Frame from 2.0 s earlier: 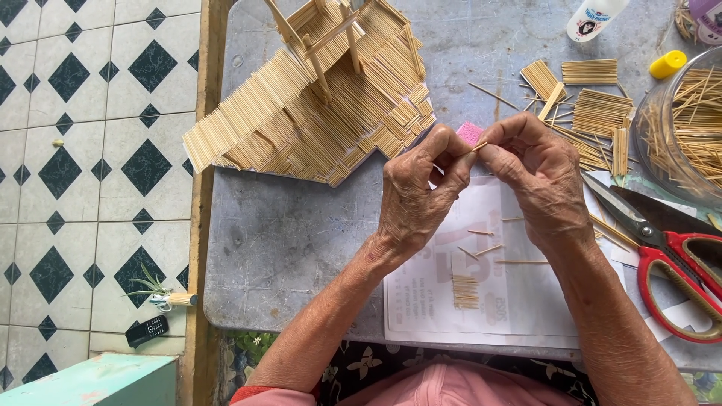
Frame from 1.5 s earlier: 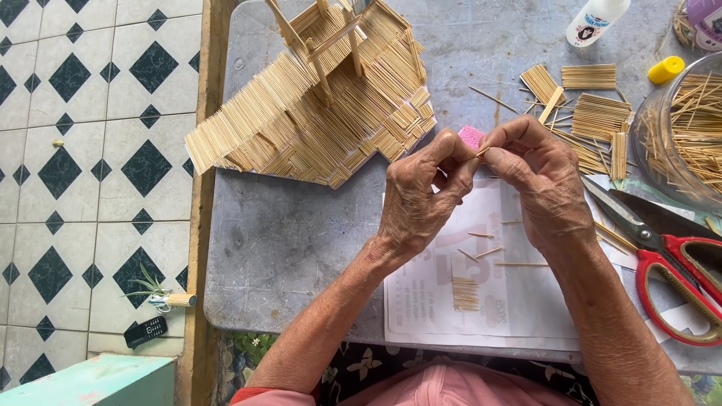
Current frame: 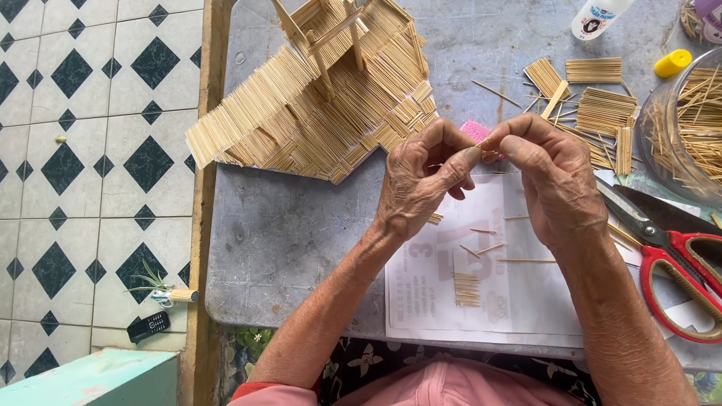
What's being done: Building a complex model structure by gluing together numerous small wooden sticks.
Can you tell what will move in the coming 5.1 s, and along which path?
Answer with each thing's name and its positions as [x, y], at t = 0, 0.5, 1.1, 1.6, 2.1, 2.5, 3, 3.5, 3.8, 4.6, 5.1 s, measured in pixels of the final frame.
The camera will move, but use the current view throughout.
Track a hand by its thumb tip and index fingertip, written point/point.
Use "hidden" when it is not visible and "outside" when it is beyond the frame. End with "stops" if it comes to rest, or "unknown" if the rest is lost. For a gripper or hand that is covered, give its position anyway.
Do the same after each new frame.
small bundle of short wooden sticks: [479, 144] [484, 147] [485, 147] [485, 148] [489, 149] [495, 155] [486, 147] [483, 151] [481, 151] [473, 148] [473, 149]
left hand: [480, 152]/[471, 162] [481, 154]/[468, 167] [480, 154]/[469, 166] [475, 152]/[467, 173] [475, 155]/[468, 174] [488, 161]/[479, 172] [485, 156]/[476, 167] [481, 156]/[469, 169] [480, 153]/[470, 166] [468, 153]/[455, 166] [465, 155]/[462, 164]
right hand: [501, 148]/[491, 145] [488, 149]/[495, 144] [488, 149]/[494, 144] [489, 149]/[497, 148] [493, 152]/[497, 147] [500, 157]/[502, 151] [498, 141]/[499, 137] [489, 144]/[495, 146] [494, 139]/[497, 150] [482, 145]/[486, 140] [475, 139]/[485, 159]

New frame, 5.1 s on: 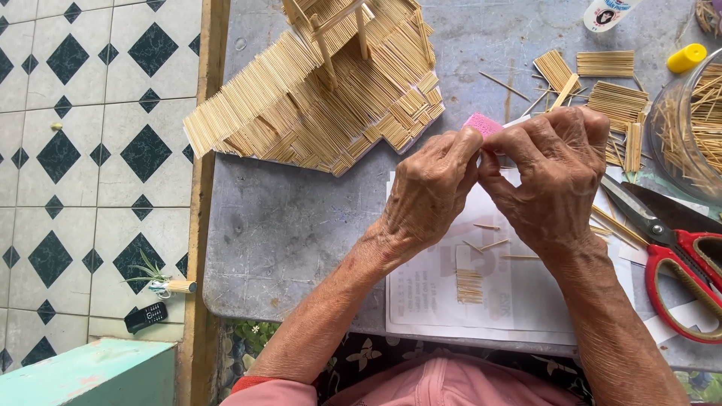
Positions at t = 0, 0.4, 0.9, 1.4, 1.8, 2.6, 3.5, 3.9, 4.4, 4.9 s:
right hand: [483, 133]/[493, 153] [491, 136]/[495, 152] [492, 139]/[495, 136] [482, 134]/[490, 144] [496, 138]/[495, 151] [499, 133]/[503, 134] [489, 141]/[493, 140] [493, 142]/[498, 142] [485, 141]/[491, 139] [485, 137]/[502, 131]

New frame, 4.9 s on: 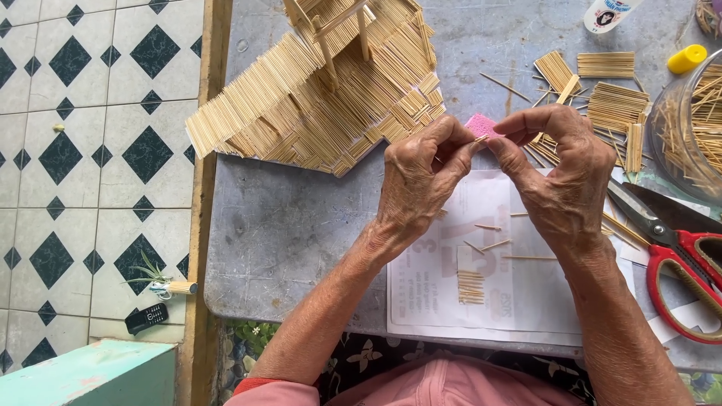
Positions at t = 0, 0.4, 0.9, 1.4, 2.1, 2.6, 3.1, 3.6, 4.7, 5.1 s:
small bundle of short wooden sticks: [481, 139] [478, 143] [480, 145] [482, 143] [478, 143] [482, 146] [479, 149] [476, 148] [488, 139] [495, 143]
left hand: [479, 145]/[467, 156] [467, 143]/[460, 158] [469, 144]/[464, 157] [468, 144]/[465, 158] [469, 145]/[462, 155] [475, 148]/[469, 156] [465, 149]/[457, 166] [462, 151]/[452, 165] [469, 145]/[477, 156] [476, 147]/[477, 162]
right hand: [485, 136]/[502, 130] [484, 139]/[490, 137] [490, 143]/[496, 146] [502, 140]/[500, 145] [485, 138]/[488, 140] [496, 142]/[498, 143] [498, 144]/[497, 144] [492, 144]/[491, 148] [491, 145]/[496, 149] [500, 152]/[505, 150]

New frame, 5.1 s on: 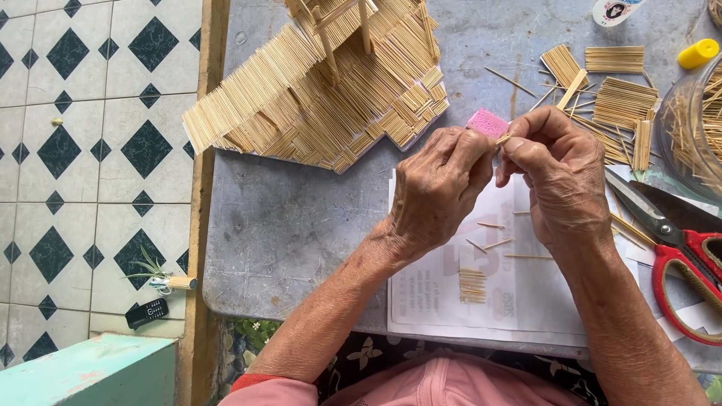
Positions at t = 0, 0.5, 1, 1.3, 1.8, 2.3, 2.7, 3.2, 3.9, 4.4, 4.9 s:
right hand: [508, 149]/[512, 146] [509, 147]/[511, 147] [502, 128]/[498, 127] [500, 132]/[500, 131] [501, 134]/[506, 136] [510, 137]/[506, 135] [503, 137]/[506, 136] [502, 136]/[503, 137] [501, 137]/[503, 138] [497, 138]/[500, 139] [505, 143]/[508, 139]

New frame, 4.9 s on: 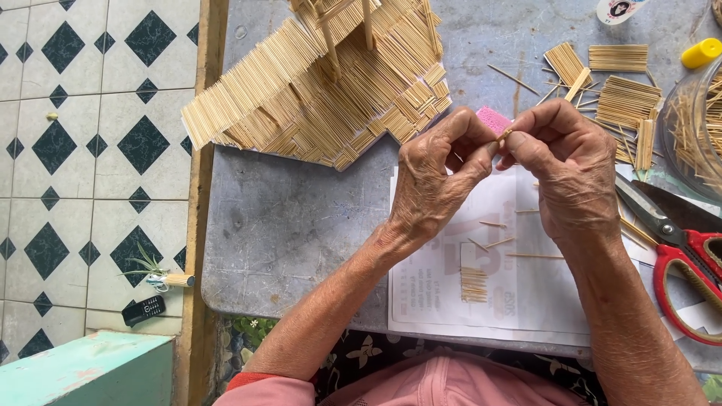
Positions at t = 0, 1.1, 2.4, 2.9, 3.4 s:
left hand: [491, 145]/[482, 158] [498, 147]/[495, 155] [493, 145]/[486, 152] [498, 152]/[495, 156] [502, 151]/[498, 156]

